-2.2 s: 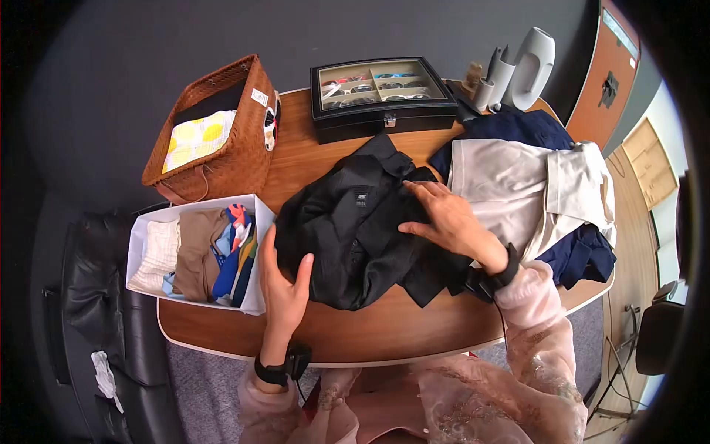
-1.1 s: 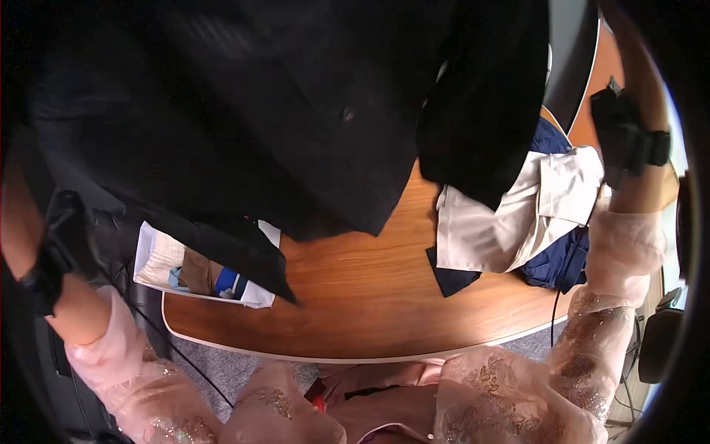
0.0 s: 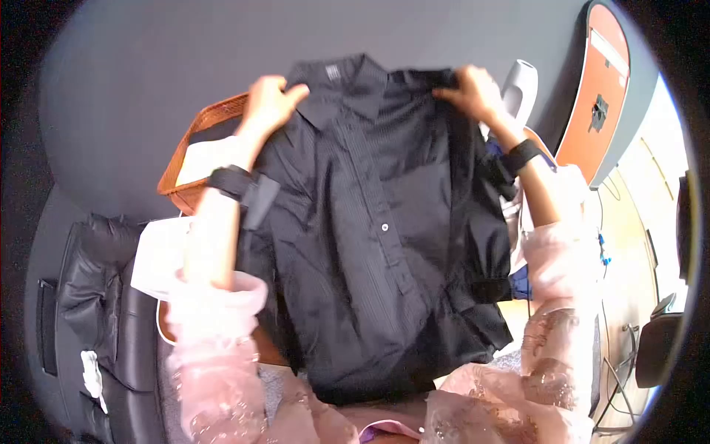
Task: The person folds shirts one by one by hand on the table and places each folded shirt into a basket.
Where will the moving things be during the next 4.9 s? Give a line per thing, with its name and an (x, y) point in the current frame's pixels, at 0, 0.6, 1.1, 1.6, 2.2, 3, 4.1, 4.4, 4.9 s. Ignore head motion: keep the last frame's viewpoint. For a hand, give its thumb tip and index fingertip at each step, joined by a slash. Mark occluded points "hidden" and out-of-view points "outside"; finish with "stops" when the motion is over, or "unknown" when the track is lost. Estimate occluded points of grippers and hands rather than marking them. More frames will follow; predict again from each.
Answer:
black button-up shirt: (375, 222) (391, 248) (389, 254) (385, 259) (383, 260) (383, 235) (401, 271) stops
left hand: (308, 89)/(282, 97) (353, 211)/(346, 205) unknown
right hand: (435, 91)/(457, 82) (438, 169)/(444, 148) (444, 216)/(447, 180) (471, 190)/(469, 166) (478, 195)/(477, 171) (381, 283)/(365, 252) (492, 230)/(493, 217) (449, 215)/(458, 195) (470, 202)/(480, 196)

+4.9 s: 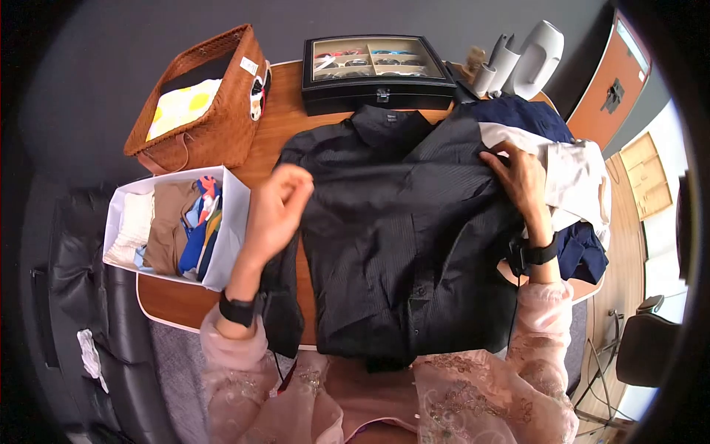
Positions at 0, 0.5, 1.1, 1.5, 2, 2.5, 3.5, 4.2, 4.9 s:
black button-up shirt: (399, 233) (394, 235) (394, 233) (393, 232) (405, 233) (400, 236) (393, 234) (386, 213) (388, 212)
left hand: (309, 186)/(308, 184) (279, 244)/(262, 252) (239, 252)/(234, 254) (236, 178)/(243, 173) (361, 170)/(369, 166) (349, 234)/(354, 201) (325, 162)/(319, 165) (302, 121)/(277, 103) (309, 286)/(283, 291)
right hand: (486, 156)/(497, 150) (443, 202)/(440, 161) (411, 215)/(399, 174) (384, 267)/(370, 177) (488, 172)/(467, 160) (441, 206)/(438, 174) (430, 153)/(432, 145) (423, 112)/(448, 76) (489, 233)/(514, 235)

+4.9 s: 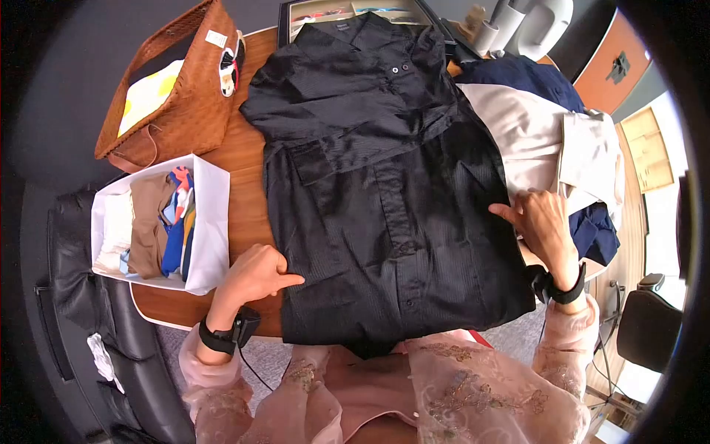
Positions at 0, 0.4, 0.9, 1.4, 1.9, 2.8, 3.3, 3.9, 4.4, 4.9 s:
black button-up shirt: (383, 189) (383, 186) (385, 191) (382, 191) (383, 193) (375, 119) (372, 121) (372, 167) (367, 189) (374, 180)
left hand: (299, 276)/(272, 283) (302, 261)/(293, 272) (313, 248)/(292, 262) (294, 307)/(309, 278) (293, 343)/(299, 326) (231, 140)/(259, 132) (330, 231)/(325, 183) (290, 267)/(311, 245) (275, 204)/(257, 167) (242, 168)/(238, 164)
right hand: (499, 211)/(526, 214) (487, 245)/(505, 232) (487, 236)/(503, 224) (494, 285)/(520, 264) (491, 301)/(477, 280) (504, 89)/(477, 87) (448, 203)/(430, 158) (491, 221)/(468, 211) (479, 224)/(480, 166) (509, 123)/(493, 101)

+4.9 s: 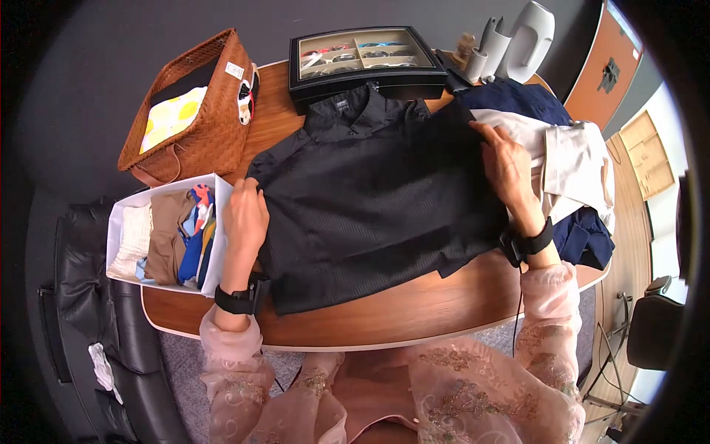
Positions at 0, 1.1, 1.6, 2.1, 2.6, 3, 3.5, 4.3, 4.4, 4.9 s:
black button-up shirt: (372, 200) (363, 197) (368, 196) (371, 194) (364, 187) (363, 185) (352, 178) (355, 181) (355, 179) (345, 156)
left hand: (258, 189)/(254, 186) (345, 295)/(350, 252) (304, 278)/(308, 267) (287, 197)/(286, 189) (342, 220)/(339, 188) (366, 240)/(369, 199) (334, 230)/(324, 195) (315, 231)/(308, 203) (311, 230)/(304, 202) (284, 171)/(282, 151)
right hand: (490, 143)/(474, 125) (446, 260)/(423, 215) (512, 228)/(505, 217) (465, 134)/(469, 125) (448, 146)/(451, 143) (429, 221)/(413, 172) (440, 184)/(432, 140) (443, 203)/(443, 166) (445, 167)/(429, 164) (404, 177)/(397, 150)

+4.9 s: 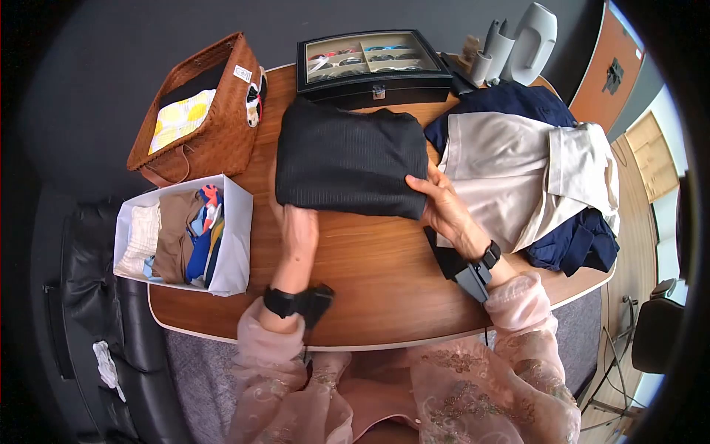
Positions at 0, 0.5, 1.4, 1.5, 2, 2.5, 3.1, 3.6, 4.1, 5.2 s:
black button-up shirt: (351, 159) (364, 186) (367, 187) (370, 187) (373, 180) (376, 172) (372, 173) (199, 35) (189, 95) (189, 99)
left hand: (292, 173)/(289, 153) (297, 219)/(292, 195) (344, 205)/(348, 197) (342, 207)/(349, 196) (347, 214)/(354, 202) (334, 193)/(351, 187) (369, 204)/(363, 194) (162, 52)/(168, 47) (177, 119)/(172, 116) (503, 153)/(502, 111)
right hand: (408, 180)/(402, 153) (413, 197)/(407, 190) (414, 193)/(402, 190) (416, 197)/(401, 194) (418, 193)/(407, 183) (420, 188)/(407, 183) (417, 196)/(403, 182) (426, 189)/(399, 187) (421, 194)/(397, 191) (411, 209)/(398, 208)

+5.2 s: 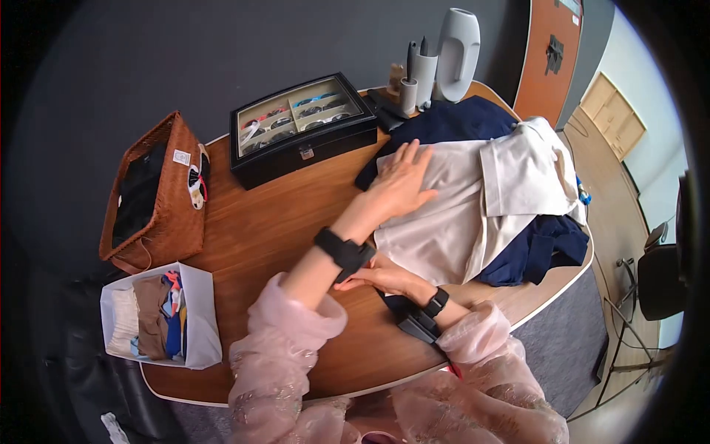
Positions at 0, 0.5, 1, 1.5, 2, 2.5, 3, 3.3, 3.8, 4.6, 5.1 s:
cream white T-shirt: (472, 200) (465, 197) (366, 216) (362, 228) (348, 220) (292, 258) (298, 252) (308, 253) (309, 244) (316, 242) (300, 250)
left hand: (431, 190)/(423, 145) (435, 156)/(414, 157) (185, 191)/(182, 187) (322, 238)/(314, 235) (207, 211)/(214, 205) (113, 263)/(124, 251) (184, 260)/(176, 259) (245, 284)/(249, 308) (206, 268)/(216, 268) (236, 265)/(245, 271) (226, 269)/(244, 264)
right hand: (345, 270)/(334, 270) (346, 268)/(334, 266) (346, 298)/(327, 288) (351, 304)/(326, 293) (358, 302)/(332, 295) (409, 203)/(371, 209) (355, 249)/(358, 223) (358, 250)/(359, 238) (408, 210)/(401, 203) (369, 272)/(388, 281) (353, 255)/(375, 252)

